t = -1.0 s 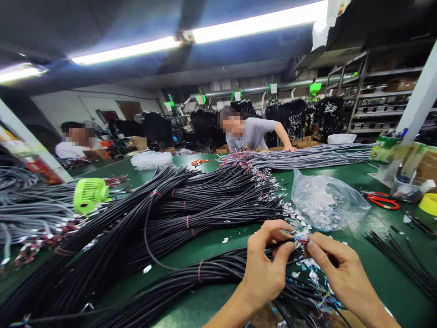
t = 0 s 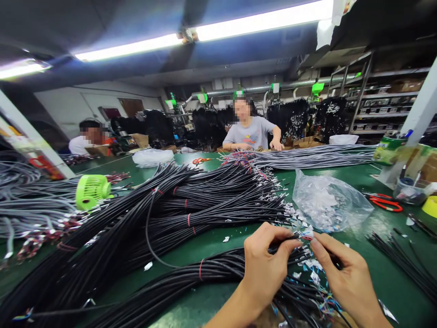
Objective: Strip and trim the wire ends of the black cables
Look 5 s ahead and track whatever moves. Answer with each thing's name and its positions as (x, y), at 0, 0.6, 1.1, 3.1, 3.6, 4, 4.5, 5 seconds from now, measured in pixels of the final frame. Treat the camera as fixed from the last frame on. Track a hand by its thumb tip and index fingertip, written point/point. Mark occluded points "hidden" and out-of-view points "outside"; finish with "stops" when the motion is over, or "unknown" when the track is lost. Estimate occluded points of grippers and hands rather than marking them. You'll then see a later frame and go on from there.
black thread snips: (335, 260) (344, 254) (336, 248) hidden hidden hidden (334, 243) (333, 247)
black cable with colored wire ends: (295, 238) (292, 241) (300, 248) hidden hidden (284, 228) (292, 228) (293, 234)
left hand: (295, 239)/(295, 239) (293, 235)/(296, 260) (303, 247)/(304, 253) unknown
right hand: (310, 245)/(303, 236) (316, 242)/(312, 237) (310, 245)/(310, 248) unknown

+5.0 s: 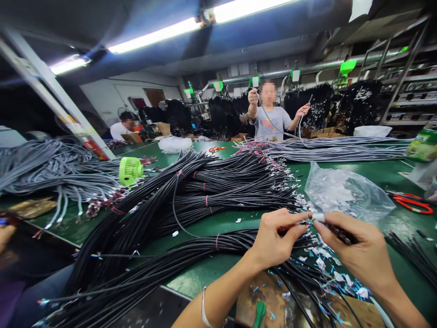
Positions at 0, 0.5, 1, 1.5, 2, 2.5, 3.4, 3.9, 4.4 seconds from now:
black thread snips: (342, 236) (340, 237) (340, 236) (330, 251) (330, 243) (333, 241) (342, 243) (343, 227) (334, 239)
left hand: (308, 227)/(313, 215) (307, 228)/(313, 215) (306, 225)/(311, 217) (304, 218)/(308, 212) (307, 223)/(313, 220) (306, 222)/(311, 220) (305, 219)/(303, 228) (307, 221)/(310, 223) (305, 223)/(298, 226)
right hand: (317, 226)/(319, 228) (319, 229)/(317, 226) (316, 228)/(316, 227) (313, 234)/(312, 230) (311, 236)/(310, 235) (310, 229)/(309, 230) (312, 232)/(315, 232) (319, 220)/(314, 232) (311, 231)/(311, 235)

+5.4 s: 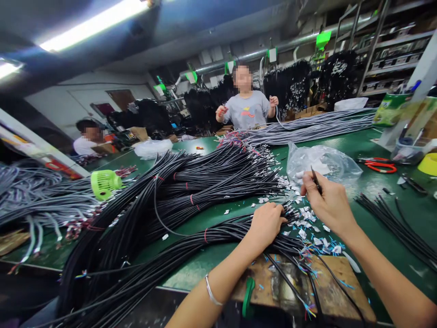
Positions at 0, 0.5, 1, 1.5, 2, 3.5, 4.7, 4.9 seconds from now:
black thread snips: (317, 182) (302, 197) (304, 201) (297, 212) (294, 209) (301, 214) (302, 203) (293, 209)
black cable with colored wire ends: (284, 215) (277, 204) (271, 202) (268, 203) (267, 201) (269, 210) (272, 200) (275, 203)
left hand: (286, 219)/(284, 215) (277, 203)/(277, 203) (274, 204)/(278, 201) (269, 201)/(274, 208) (270, 201)/(265, 206) (268, 210)/(263, 222) (274, 199)/(274, 208) (276, 202)/(278, 211)
right hand: (303, 177)/(301, 187) (292, 194)/(286, 193) (288, 197)/(285, 193) (282, 206)/(277, 204) (278, 205)/(274, 195) (286, 210)/(281, 206) (285, 197)/(289, 202) (283, 203)/(280, 205)

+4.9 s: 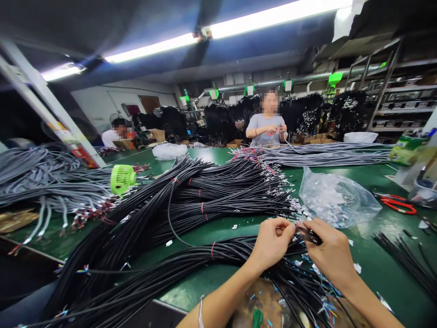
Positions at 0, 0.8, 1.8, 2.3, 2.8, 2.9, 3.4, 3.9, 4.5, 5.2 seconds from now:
black thread snips: (313, 237) (319, 219) (323, 224) (323, 223) (323, 222) (323, 222) (317, 242) (323, 240) stops
black cable with colored wire ends: (294, 227) (300, 239) (294, 228) (298, 230) (295, 229) (294, 228) (291, 226) stops
left hand: (295, 226)/(296, 236) (302, 242)/(301, 248) (298, 231)/(300, 230) (293, 233)/(306, 225) (302, 230)/(303, 231) (300, 229)/(300, 231) (292, 225)/(297, 224) (290, 227)/(299, 225) (290, 226)/(298, 224) (289, 224)/(291, 229)
right hand: (303, 229)/(299, 230) (307, 227)/(315, 242) (306, 224)/(307, 229) unknown

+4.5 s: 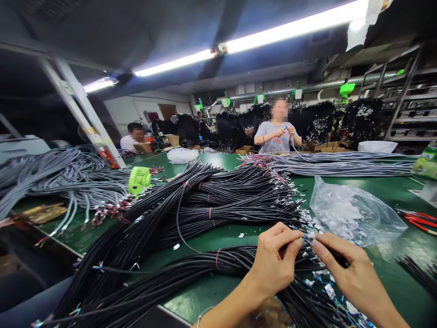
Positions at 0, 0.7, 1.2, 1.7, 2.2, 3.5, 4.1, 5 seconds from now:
black thread snips: (338, 258) (336, 255) (335, 246) (333, 243) (350, 237) (423, 233) (346, 256) (347, 262)
black cable with colored wire ends: (302, 239) (300, 238) (310, 247) (313, 251) (304, 248) (304, 240) (311, 250) (313, 254)
left hand: (301, 240)/(310, 239) (300, 237)/(303, 243) (312, 242)/(308, 263) (312, 252)/(312, 258) (309, 237)/(302, 263) (306, 235)/(301, 257) (316, 253)/(315, 264) (320, 259)/(306, 264)
right hand: (312, 245)/(307, 240) (313, 243)/(309, 238) (315, 239)/(318, 245) (313, 237)/(319, 248) (327, 231)/(333, 240) (364, 226)/(369, 231) (320, 245)/(324, 257) (324, 252)/(325, 259)

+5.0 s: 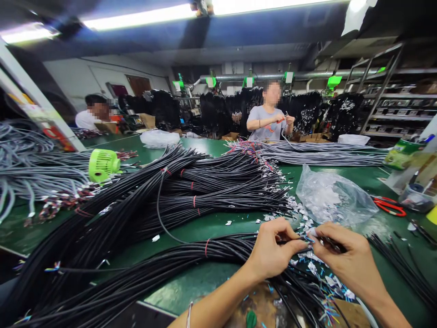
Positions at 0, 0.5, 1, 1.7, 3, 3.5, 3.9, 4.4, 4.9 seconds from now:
black thread snips: (333, 245) (339, 246) (335, 246) (334, 250) (334, 250) (325, 267) (327, 252) (333, 256) (331, 256)
black cable with colored wire ends: (302, 239) (302, 239) (301, 236) (300, 233) (298, 237) (297, 239) (290, 235) stops
left hand: (308, 244)/(295, 248) (307, 243)/(296, 250) (304, 238)/(297, 246) (303, 236)/(301, 243) (301, 240)/(292, 249) (300, 243)/(295, 244) (283, 231)/(289, 244) stops
right hand: (313, 237)/(312, 243) (313, 238)/(309, 228) (310, 237)/(306, 225) (311, 241)/(310, 228) (311, 241)/(306, 234) (319, 250)/(308, 242) (308, 241)/(302, 226) (306, 245)/(297, 234) (305, 245)/(298, 235)

